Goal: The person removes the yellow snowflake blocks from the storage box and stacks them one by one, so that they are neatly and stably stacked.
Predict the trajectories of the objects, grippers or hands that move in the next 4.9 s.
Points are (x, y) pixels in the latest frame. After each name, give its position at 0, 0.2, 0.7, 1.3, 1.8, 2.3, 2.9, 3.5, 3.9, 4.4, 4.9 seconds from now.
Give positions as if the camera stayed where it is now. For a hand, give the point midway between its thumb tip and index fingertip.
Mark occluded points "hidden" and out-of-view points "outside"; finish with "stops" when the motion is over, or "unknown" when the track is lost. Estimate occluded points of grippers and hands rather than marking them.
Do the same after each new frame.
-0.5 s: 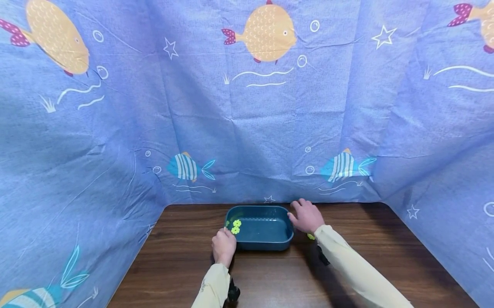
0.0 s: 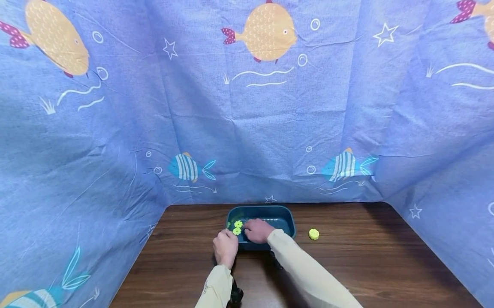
yellow snowflake block: (237, 231) (237, 231) (262, 230) (269, 230) (270, 231) (267, 226) (307, 214) (315, 229) stops
right hand: (244, 232) (240, 237) (265, 239) (273, 232) (272, 234) (270, 226) (309, 213) (320, 230) (319, 232) (318, 231) (315, 237)

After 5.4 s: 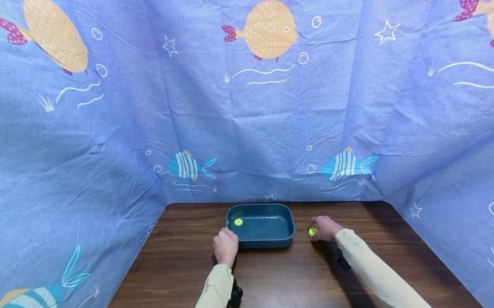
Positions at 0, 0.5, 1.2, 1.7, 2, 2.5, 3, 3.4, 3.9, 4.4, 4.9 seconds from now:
yellow snowflake block: (239, 222) (239, 222) (239, 222) (238, 222) (245, 223) (262, 226) (265, 228) (272, 213) (311, 214) (314, 228) (313, 229)
right hand: (313, 237) (313, 237) (274, 205) (240, 227) (248, 233) (263, 230) (266, 232) (274, 213) (313, 213) (318, 228) (317, 229)

